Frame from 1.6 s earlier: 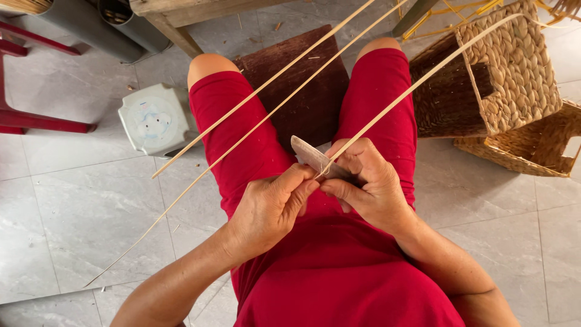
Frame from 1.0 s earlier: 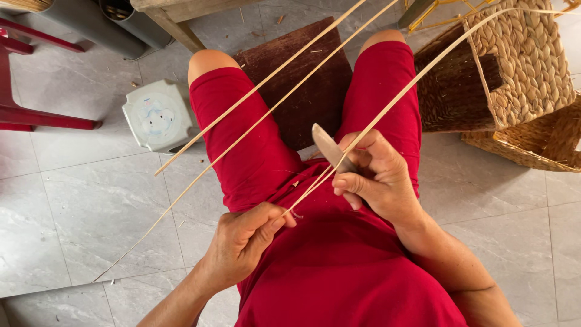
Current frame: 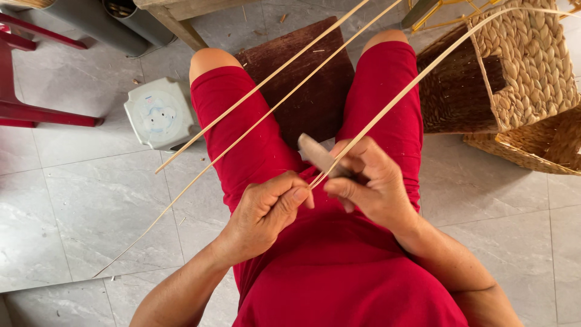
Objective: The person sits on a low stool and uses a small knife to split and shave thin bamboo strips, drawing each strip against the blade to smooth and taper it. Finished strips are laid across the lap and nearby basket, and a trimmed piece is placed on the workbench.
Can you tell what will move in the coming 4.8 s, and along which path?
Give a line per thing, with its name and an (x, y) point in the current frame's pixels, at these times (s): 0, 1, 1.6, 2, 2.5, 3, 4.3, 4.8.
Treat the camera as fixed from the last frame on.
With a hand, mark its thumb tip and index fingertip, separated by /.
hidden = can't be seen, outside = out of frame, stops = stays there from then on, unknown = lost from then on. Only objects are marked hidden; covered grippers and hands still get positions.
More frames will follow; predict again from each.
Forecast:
small knife with black handle: (336, 168) (340, 163) (362, 148) (343, 161) (356, 149) (374, 140) (352, 151) (356, 146)
long thin bamboo strip: (354, 142) (355, 143) (348, 162) (338, 162) (339, 162) (341, 168) (333, 162) (329, 163)
left hand: (301, 191)/(304, 209) (316, 183)/(319, 193) (264, 225)/(269, 244) (281, 212)/(290, 207) (287, 199)/(296, 215) (262, 212)/(272, 214) (296, 202)/(301, 195) (276, 203)/(284, 214)
right hand: (332, 181)/(337, 153) (330, 178)/(340, 150) (357, 160)/(362, 132) (334, 176)/(343, 150) (346, 163)/(351, 141) (360, 152)/(369, 129) (339, 161)/(348, 137) (346, 157)/(352, 134)

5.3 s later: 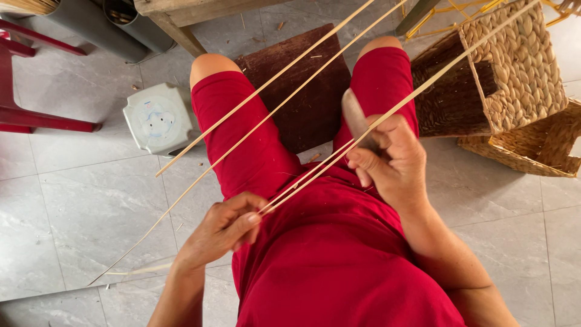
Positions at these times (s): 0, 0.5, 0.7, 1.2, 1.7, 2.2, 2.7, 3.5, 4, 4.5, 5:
small knife with black handle: (366, 141) (343, 151) (332, 157) (378, 131) (356, 146) (356, 142) (354, 138) (355, 136) (392, 115) (385, 118) (372, 132)
long thin bamboo strip: (327, 168) (324, 160) (315, 165) (322, 169) (332, 156) (325, 162) (325, 155) (328, 146) (335, 142) (335, 142) (315, 129)
left hand: (259, 211)/(270, 213) (292, 185)/(300, 200) (277, 198)/(286, 213) (251, 224)/(259, 237) (313, 173)/(321, 181) (291, 195)/(297, 204) (314, 176)/(306, 161) (311, 164)/(307, 162) (294, 175)/(292, 173) (301, 172)/(298, 163) (298, 143)/(306, 136)
right hand: (351, 152)/(361, 130) (330, 163)/(337, 139) (322, 169)/(328, 145) (366, 139)/(377, 121) (341, 158)/(349, 137) (342, 153)/(349, 136) (341, 149)/(351, 131) (337, 147)/(347, 127) (368, 124)/(378, 111) (363, 129)/(374, 113) (359, 148)/(362, 129)

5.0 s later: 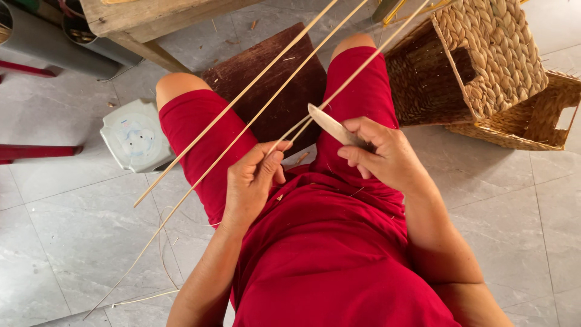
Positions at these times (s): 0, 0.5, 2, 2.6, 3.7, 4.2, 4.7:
small knife with black handle: (350, 139) (493, 60) (493, 80) stops
yellow-handled scissors: hidden outside outside (301, 138) (294, 100) (289, 92) (297, 96)
long thin bamboo strip: (295, 136) (276, 123) (269, 115) (271, 117) (273, 117) (271, 118) (277, 120)
thin split bamboo strip: (280, 141) (254, 132) (248, 127) (253, 126) (254, 131) (260, 132) (263, 135)
left hand: (279, 154)/(287, 145) (262, 141)/(272, 135) (247, 141)/(265, 123) (251, 141)/(268, 123) (253, 145)/(271, 130) (258, 145)/(276, 134) (262, 144)/(281, 136)
right hand: (342, 150)/(343, 131) (483, 66)/(493, 59) outside (321, 158)/(291, 142) (313, 117)/(281, 105) (305, 107)/(274, 94) (309, 98)/(285, 101)

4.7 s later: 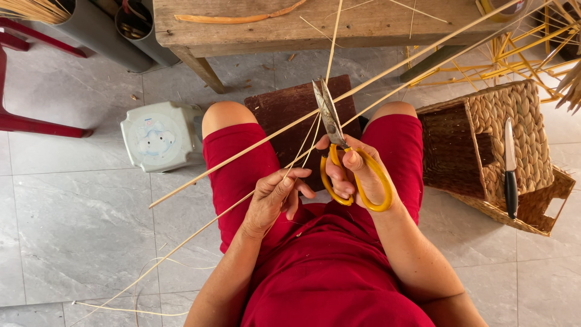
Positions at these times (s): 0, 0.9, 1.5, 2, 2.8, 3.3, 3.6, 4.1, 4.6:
small knife with black handle: (510, 168) (510, 168) (510, 168) (510, 168) (510, 168) (501, 160) (509, 153) (382, 203) (382, 204)
yellow-handled scissors: (341, 147) (384, 7) (366, 26) stops
long thin bamboo strip: (307, 158) (298, 152) (292, 152) (287, 158) (285, 155) (312, 177) (310, 186) (331, 209) (332, 212)
thin split bamboo strip: (290, 169) (274, 161) (268, 161) (265, 165) (260, 168) (283, 184) (276, 194) (281, 213) (281, 217)
left hand: (288, 177)/(307, 173) (286, 177)/(297, 159) (279, 178)/(293, 165) (276, 179)/(290, 166) (271, 182)/(285, 172) (290, 197)/(307, 191) (285, 206)/(302, 200) (287, 229)/(305, 229) (288, 233)/(306, 233)
right hand: (353, 153)/(323, 145) (375, 32)/outside (367, 9)/outside unknown

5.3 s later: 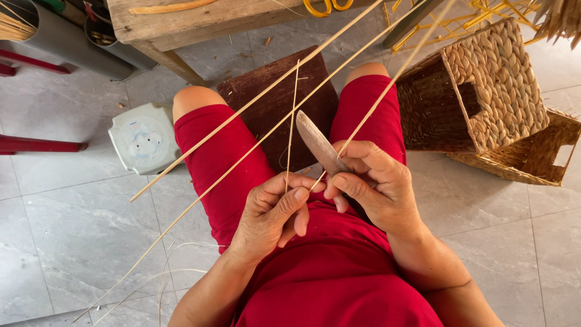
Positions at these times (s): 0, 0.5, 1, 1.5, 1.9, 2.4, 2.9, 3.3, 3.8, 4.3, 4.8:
small knife with black handle: (337, 167) (356, 155) (390, 133) (383, 127) (378, 124) (379, 126) (403, 120) (527, 143) (395, 181) (443, 142) (444, 161)
long thin bamboo strip: (320, 180) (322, 179) (323, 168) (319, 163) (318, 161) (319, 162) (321, 165) (267, 160) (319, 162) (301, 186) (301, 186)
thin split bamboo strip: (287, 177) (276, 186) (250, 189) (253, 185) (253, 186) (252, 187) (252, 186) (217, 179) (277, 173) (260, 151) (287, 148)
left hand: (300, 189)/(317, 189) (288, 199)/(305, 202) (262, 205)/(277, 206) (264, 200)/(279, 199) (264, 200)/(278, 199) (264, 200)/(278, 199) (264, 200)/(278, 199) (232, 194)/(245, 192) (283, 192)/(296, 191) (267, 165)/(279, 151) (286, 164)/(301, 166)
right hand: (342, 178)/(341, 147) (357, 158)/(353, 141) (385, 136)/(384, 115) (373, 125)/(399, 102) (366, 124)/(395, 106) (370, 125)/(386, 115) (400, 118)/(414, 114) (540, 121)/(548, 120) (390, 173)/(384, 151) (450, 123)/(449, 99) (445, 142)/(441, 125)

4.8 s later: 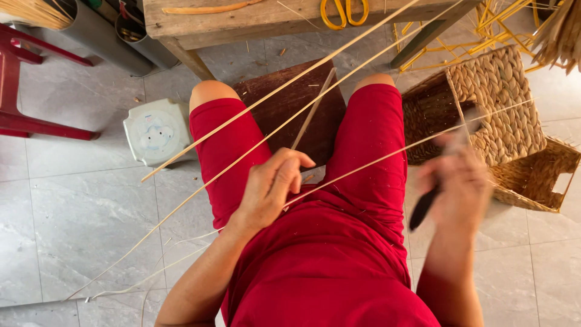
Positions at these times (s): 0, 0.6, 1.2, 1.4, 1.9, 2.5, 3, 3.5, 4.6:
small knife with black handle: (445, 170) (536, 173) (358, 185) (462, 166) (400, 173) (409, 147) (369, 188) (350, 187) (401, 198)
thin split bamboo strip: (296, 145) (258, 177) (332, 173) (310, 170) (308, 159) (316, 165) (310, 149) (312, 147) (326, 144)
left hand: (293, 159)/(307, 164) (235, 193)/(244, 185) (321, 180)/(329, 172) (275, 189)/(283, 181) (279, 175)/(288, 171) (248, 197)/(256, 198) (252, 192)/(260, 194) (257, 188)/(264, 193) (285, 176)/(296, 167)
right hand: (446, 153)/(443, 138) (558, 135)/(572, 110) (353, 181)/(344, 153) (474, 146)/(479, 124) (399, 166)/(391, 147) (406, 133)/(398, 115) (363, 177)/(355, 143) (347, 181)/(336, 146) (393, 194)/(392, 158)

